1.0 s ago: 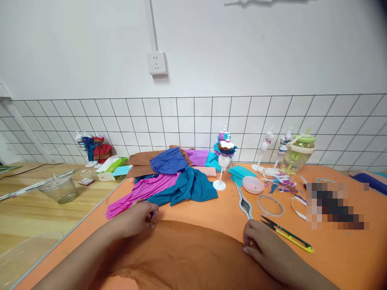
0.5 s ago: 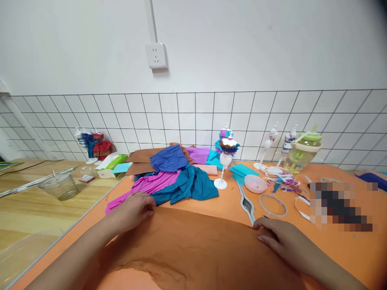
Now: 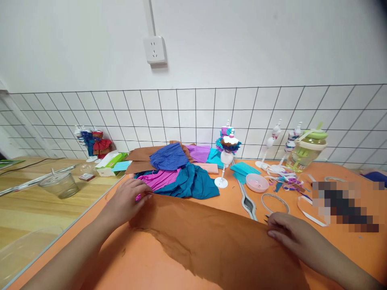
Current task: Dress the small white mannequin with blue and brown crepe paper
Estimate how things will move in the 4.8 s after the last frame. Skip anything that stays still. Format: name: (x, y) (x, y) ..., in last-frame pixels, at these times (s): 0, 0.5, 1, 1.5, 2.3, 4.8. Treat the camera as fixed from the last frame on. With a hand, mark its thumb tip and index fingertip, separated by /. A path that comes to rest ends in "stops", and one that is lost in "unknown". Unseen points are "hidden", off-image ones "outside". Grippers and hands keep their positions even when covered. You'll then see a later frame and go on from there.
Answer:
long brown crepe paper sheet: (212, 242) (210, 247) (208, 242) (206, 240) (190, 222) (209, 259)
yellow and black thread snips: (298, 240) (298, 240) (298, 240) (298, 240) (288, 236) hidden
left hand: (150, 195)/(152, 196) (156, 202)/(151, 206) (142, 181)/(139, 181) (163, 203)/(164, 198) outside/(239, 264) (207, 207)/(208, 202)
right hand: (270, 231)/(276, 238) (277, 237)/(280, 245) (255, 235)/(257, 242) (252, 231)/(252, 237) (283, 236)/(283, 231) unknown

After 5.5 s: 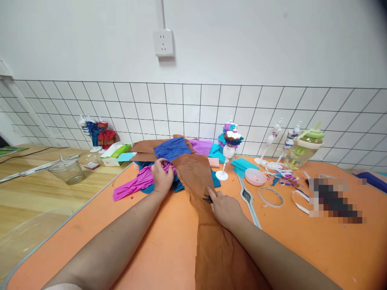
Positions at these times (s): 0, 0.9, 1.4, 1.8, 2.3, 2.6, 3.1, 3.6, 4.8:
long brown crepe paper sheet: (213, 226) (207, 211) (203, 206) (195, 188) (193, 184) stops
yellow and black thread snips: (210, 201) (227, 236) (226, 215) (238, 210) (260, 242) (254, 233) (258, 259) (250, 249) (251, 244)
left hand: (173, 168)/(174, 165) (193, 183)/(187, 164) (203, 192)/(196, 176) (222, 218)/(213, 202) (221, 228)/(224, 228) (227, 235)/(222, 226) (224, 225)/(222, 226) (226, 229)/(223, 230) (229, 228)/(227, 230)
right hand: (214, 203)/(209, 189) (222, 250)/(215, 219) (219, 223)/(214, 206) (230, 211)/(225, 200) (251, 227)/(257, 250) (246, 218)/(250, 242) (245, 234)/(247, 260) (236, 224)/(242, 250) (236, 219)/(241, 245)

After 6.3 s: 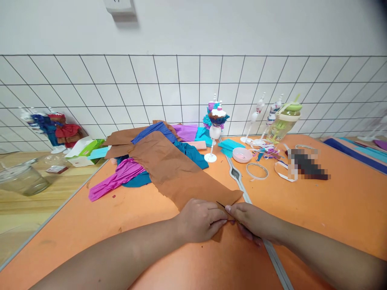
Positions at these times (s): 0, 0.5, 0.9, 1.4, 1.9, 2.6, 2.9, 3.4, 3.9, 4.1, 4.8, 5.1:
long brown crepe paper sheet: (181, 176) (182, 178) (183, 179) (184, 179) (185, 180) (178, 178) (183, 173) (189, 169) (193, 170) (195, 171) stops
yellow and black thread snips: (236, 221) (240, 224) (242, 227) (242, 227) (243, 227) (232, 208) (229, 210) (232, 211) (234, 212) (234, 215) (235, 209) (233, 208)
left hand: (224, 221)/(230, 220) (228, 227)/(231, 225) (228, 230)/(232, 227) (228, 230)/(231, 229) (228, 230)/(232, 228) (199, 199)/(182, 216) (188, 183)/(195, 193) (202, 185)/(196, 172) (205, 187)/(196, 173) (210, 192)/(201, 176) (201, 187)/(208, 182) (204, 186)/(205, 178)
right hand: (224, 205)/(233, 223) (222, 205)/(230, 225) (225, 209)/(234, 228) (225, 207)/(234, 228) (224, 207)/(233, 229) (218, 191)/(216, 209) (219, 191)/(217, 210) (224, 191)/(223, 209) (223, 191)/(223, 211) (223, 190)/(220, 208) (225, 188)/(227, 208) (225, 190)/(228, 211)

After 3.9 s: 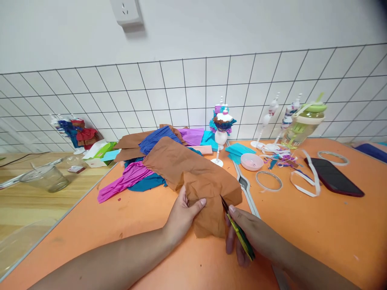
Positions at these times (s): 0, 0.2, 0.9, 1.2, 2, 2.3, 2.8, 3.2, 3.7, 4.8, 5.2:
long brown crepe paper sheet: (195, 179) (197, 180) (197, 181) (198, 182) (198, 185) (197, 186) (199, 188) (199, 193) (202, 194) (204, 199) (206, 205)
yellow and black thread snips: (238, 230) (238, 233) (239, 226) (237, 225) (238, 227) (237, 228) (237, 226) (236, 228) (237, 229) (227, 205) (235, 228)
left hand: (206, 198)/(198, 181) (211, 205)/(203, 185) (201, 200)/(211, 192) (205, 197)/(208, 188) (206, 199)/(206, 189) (206, 201)/(207, 191) (210, 207)/(212, 197) (190, 189)/(202, 187) (201, 198)/(199, 183) (203, 205)/(205, 189) (202, 197)/(204, 185)
right hand: (227, 204)/(225, 226) (227, 203)/(223, 222) (228, 201)/(231, 223) (228, 204)/(232, 227) (227, 203)/(228, 225) (227, 205)/(227, 228) (228, 202)/(220, 218) (227, 206)/(229, 229) (228, 207)/(218, 221) (227, 206)/(219, 221) (226, 207)/(227, 229)

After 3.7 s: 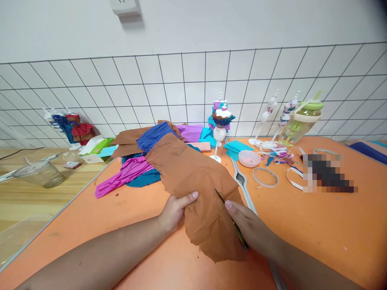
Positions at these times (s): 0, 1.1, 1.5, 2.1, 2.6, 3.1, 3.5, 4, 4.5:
long brown crepe paper sheet: (200, 189) (201, 194) (203, 200) (203, 200) (204, 203) (203, 205) (206, 208) (207, 211) (206, 216)
yellow and black thread snips: (233, 222) (224, 200) (232, 222) (232, 220) (232, 223) (233, 224) (235, 223) (232, 225) (229, 227)
left hand: (198, 193)/(197, 179) (201, 199)/(203, 184) (200, 192)/(202, 180) (205, 201)/(205, 183) (202, 200)/(205, 185) (208, 210)/(210, 189) (202, 214)/(214, 196) (198, 193)/(197, 177) (205, 200)/(205, 182)
right hand: (225, 201)/(215, 215) (224, 200)/(216, 215) (223, 201)/(224, 223) (225, 200)/(224, 221) (223, 201)/(230, 230) (223, 200)/(227, 227) (224, 200)/(231, 223) (223, 203)/(224, 225) (220, 205)/(226, 231)

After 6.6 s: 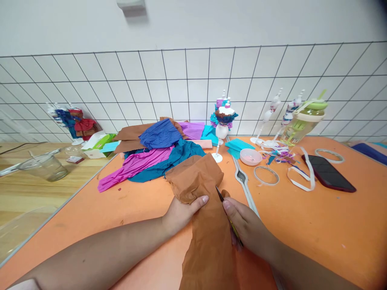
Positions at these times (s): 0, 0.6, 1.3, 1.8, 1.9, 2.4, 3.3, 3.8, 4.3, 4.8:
long brown crepe paper sheet: (209, 216) (209, 215) (209, 218) (209, 216) (210, 218) (205, 219) (202, 221) (204, 223) stops
yellow and black thread snips: (230, 221) (232, 224) (232, 223) (233, 198) (232, 196) (232, 218) (229, 225) (226, 223) (226, 224) (220, 205)
left hand: (208, 196)/(206, 183) (208, 196)/(206, 183) (208, 196)/(206, 184) (201, 187)/(197, 173) (204, 190)/(202, 177) (205, 193)/(207, 183) (206, 194)/(201, 179) (211, 202)/(212, 199) (213, 203)/(214, 198) (189, 179)/(200, 175)
right hand: (222, 200)/(224, 222) (223, 201)/(222, 222) (222, 200)/(219, 220) (227, 199)/(233, 212) (229, 197)/(234, 209) (224, 196)/(221, 215) (221, 202)/(219, 223) (222, 203)/(218, 222) (222, 202)/(217, 221) (220, 204)/(224, 222)

